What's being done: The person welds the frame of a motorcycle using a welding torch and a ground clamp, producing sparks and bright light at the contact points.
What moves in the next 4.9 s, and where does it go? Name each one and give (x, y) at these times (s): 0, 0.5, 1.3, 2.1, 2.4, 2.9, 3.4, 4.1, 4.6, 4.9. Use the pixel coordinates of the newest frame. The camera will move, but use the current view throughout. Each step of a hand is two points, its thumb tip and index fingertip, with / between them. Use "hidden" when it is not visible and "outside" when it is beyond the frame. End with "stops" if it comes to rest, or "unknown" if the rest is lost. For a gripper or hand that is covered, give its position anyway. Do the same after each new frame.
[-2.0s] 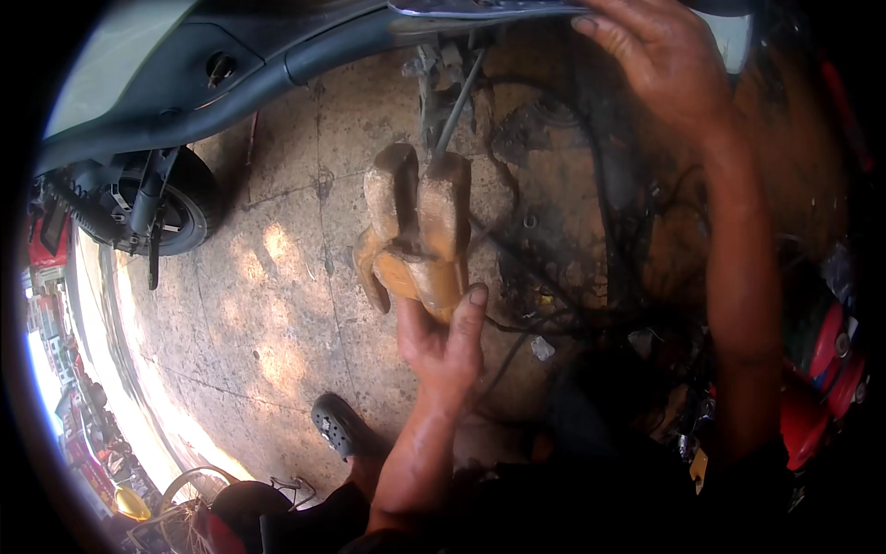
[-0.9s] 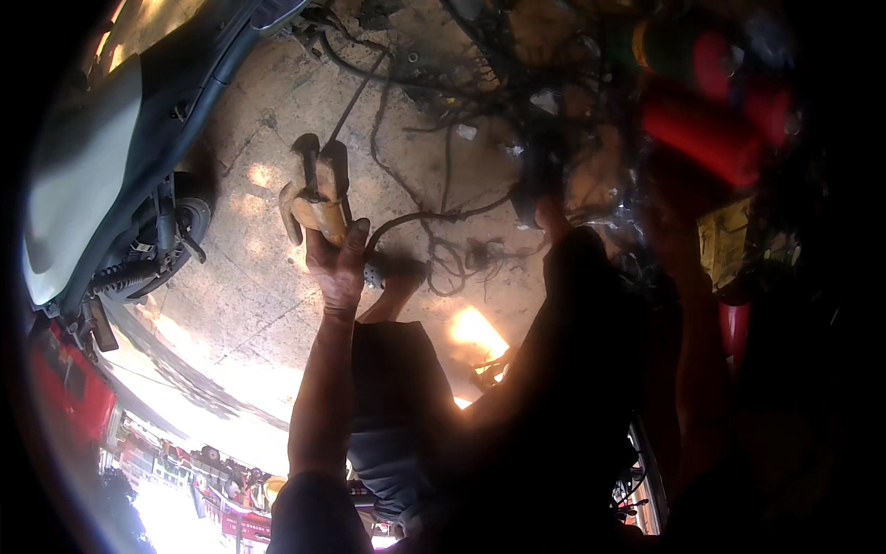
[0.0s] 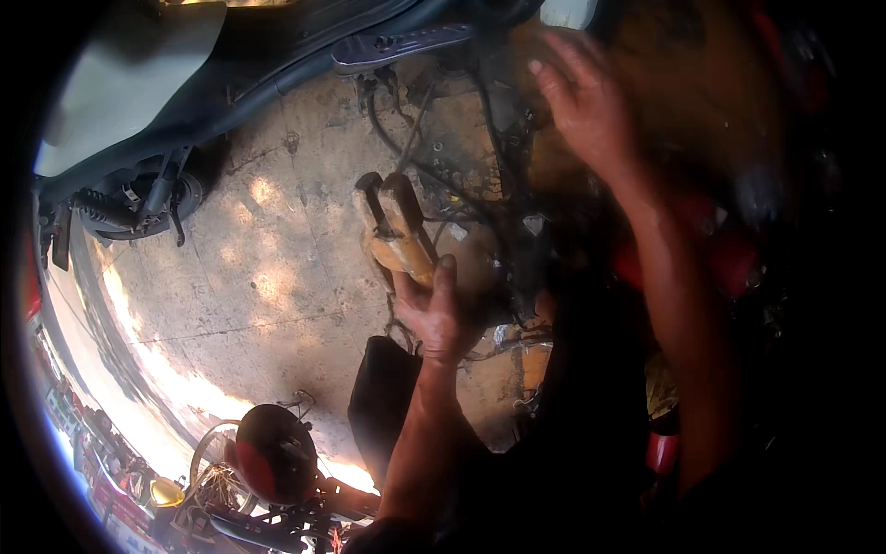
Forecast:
yellow welding electrode holder with rod: (399, 242) (407, 188) (391, 167) (378, 156) (366, 159) (381, 170) (379, 162) stops
left hand: (444, 255)/(430, 250) (446, 194)/(419, 183) (426, 177)/(398, 168) (419, 172)/(394, 164) (405, 174)/(396, 173) (422, 184)/(401, 174) (419, 175)/(396, 167) stops
right hand: (537, 66)/(543, 36) (435, 51)/(423, 29) (433, 38)/(428, 24) stops

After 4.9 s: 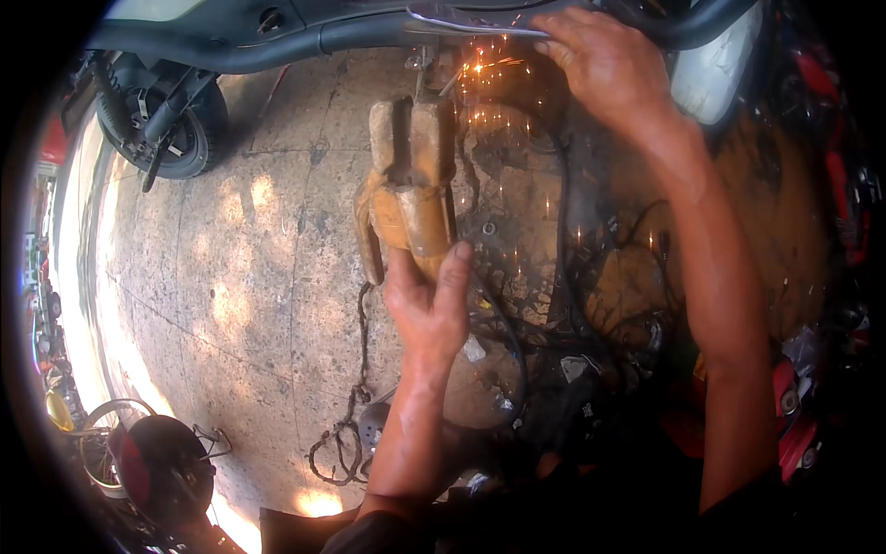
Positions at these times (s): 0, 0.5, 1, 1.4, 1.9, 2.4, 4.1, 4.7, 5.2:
yellow welding electrode holder with rod: (413, 197) (465, 199) (428, 240) (424, 209) (426, 203) (428, 203) (419, 206) stops
left hand: (460, 241)/(434, 220) (480, 250)/(444, 220) (477, 279)/(444, 246) (471, 249)/(435, 221) (474, 244)/(437, 217) (476, 243)/(443, 216) (467, 247)/(438, 225) (471, 245)/(437, 215) (468, 246)/(445, 230)

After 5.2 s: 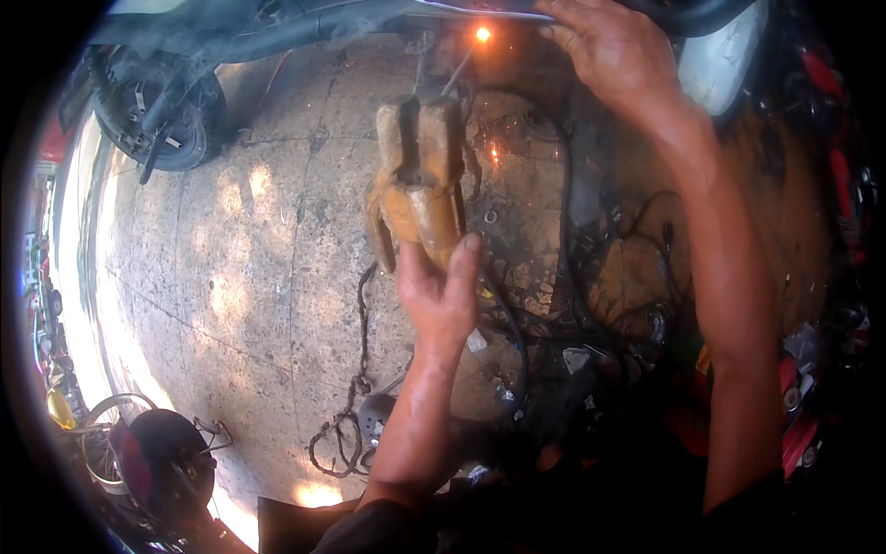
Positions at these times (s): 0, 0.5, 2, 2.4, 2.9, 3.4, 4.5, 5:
yellow welding electrode holder with rod: (421, 194) (419, 185) (424, 183) (420, 180) (405, 236) (415, 208) (426, 181) (424, 185)
left hand: (469, 233)/(446, 216) (469, 226)/(442, 203) (472, 220)/(443, 201) (472, 216)/(439, 191) (454, 265)/(428, 246) (462, 244)/(431, 216) (470, 214)/(440, 193) (470, 217)/(439, 188)

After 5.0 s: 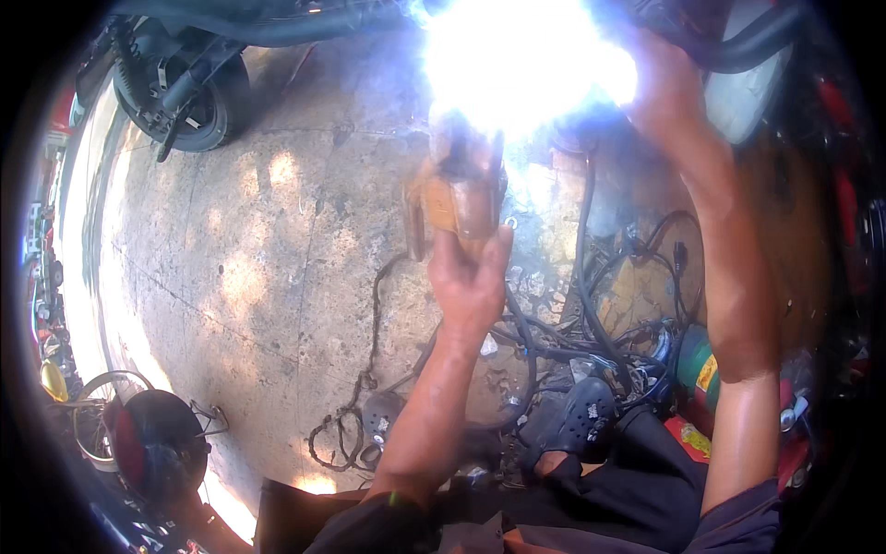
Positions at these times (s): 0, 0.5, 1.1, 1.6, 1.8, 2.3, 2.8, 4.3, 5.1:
yellow welding electrode holder with rod: (461, 188) (331, 291) (77, 397) hidden (48, 294) (81, 286) (100, 244) (132, 218) (134, 224)
left hand: (504, 224)/(474, 193) (395, 330)/(346, 293) (93, 408)/(106, 406) unknown
right hand: (612, 52)/(599, 22) (653, 156)/(649, 90) outside/(660, 538) outside/(561, 538) outside/(278, 488) (109, 226)/(144, 212) (183, 122)/(213, 137) (279, 169)/(287, 170) (336, 176)/(346, 179)

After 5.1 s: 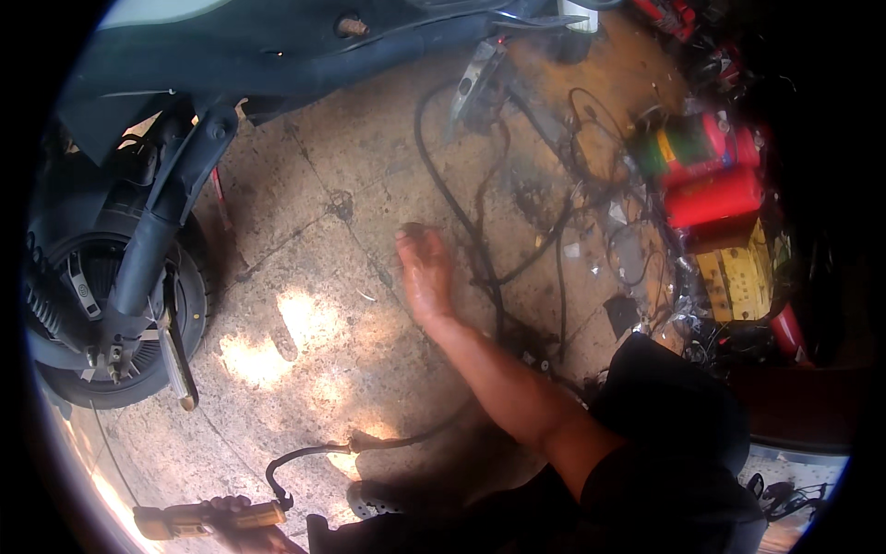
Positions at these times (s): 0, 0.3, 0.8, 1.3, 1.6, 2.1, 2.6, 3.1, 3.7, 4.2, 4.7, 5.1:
yellow welding electrode holder with rod: (202, 519) (203, 521) (202, 523) (199, 526) (200, 498) (205, 470) (202, 472) (206, 466) (210, 466) (204, 465) (200, 500) (233, 525)
ribbed silver foot peg: (177, 367) (177, 367) (177, 367) (157, 375) (158, 364) (165, 362) (165, 356) (170, 352) (175, 344) (178, 341) (187, 346) (187, 346)
left hand: (205, 516)/(203, 494) (207, 518)/(205, 494) (211, 524)/(203, 501) (224, 519)/(220, 500) (232, 518)/(222, 491) (238, 492)/(221, 471) (233, 493)/(220, 469) (242, 487)/(216, 459) (247, 487)/(213, 462) (238, 488)/(195, 471) (222, 514)/(223, 485) (238, 529)/(238, 515)
right hand: (400, 230)/(404, 229) (387, 243)/(390, 243) (353, 262)/(356, 255) (179, 360)/(187, 361) (188, 345)/(198, 348) (188, 343)/(200, 348) (185, 342)/(199, 349) (188, 342)/(198, 350) (190, 340)/(200, 348) (187, 341)/(199, 348) (209, 311)/(221, 319) (440, 110)/(471, 111)

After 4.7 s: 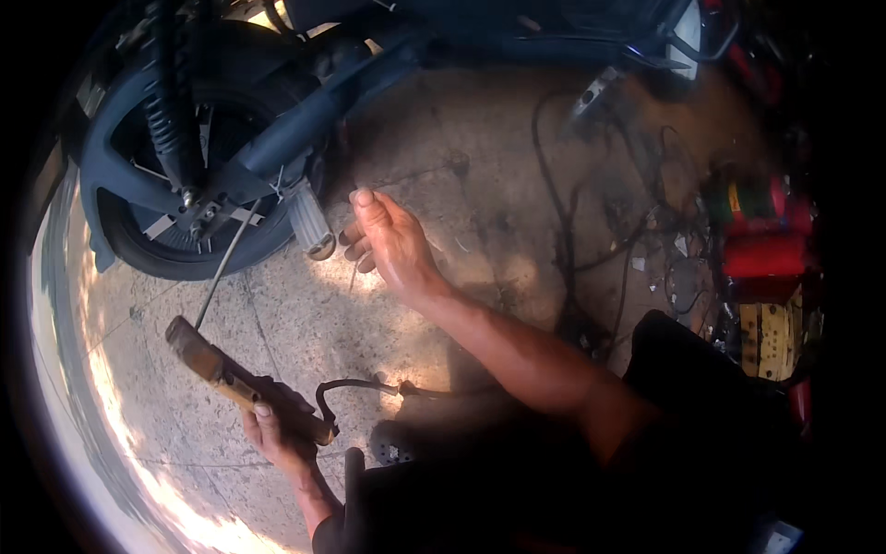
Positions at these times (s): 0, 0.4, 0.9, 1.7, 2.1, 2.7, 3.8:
yellow welding electrode holder with rod: (235, 384) (249, 426) (249, 430) (248, 428) (246, 431) (253, 425) hidden
silver metal ground clamp: (597, 91) (597, 91) (597, 91) (344, 363) (324, 361) (329, 355) (248, 389)
ribbed silver foot peg: (310, 222) (310, 222) (310, 222) (310, 222) (310, 222) (302, 222) (286, 232)
left hand: (257, 401)/(265, 377) (254, 430)/(259, 417) (265, 430)/(268, 419) (271, 428)/(274, 417) (270, 433)/(269, 419) (277, 425)/(277, 412) unknown
right hand: (356, 194)/(347, 213) (560, 113)/(581, 123) (564, 116)/(575, 110) (446, 405)/(438, 385) (429, 379)/(437, 378) (433, 392)/(439, 384) (361, 394)/(383, 404)

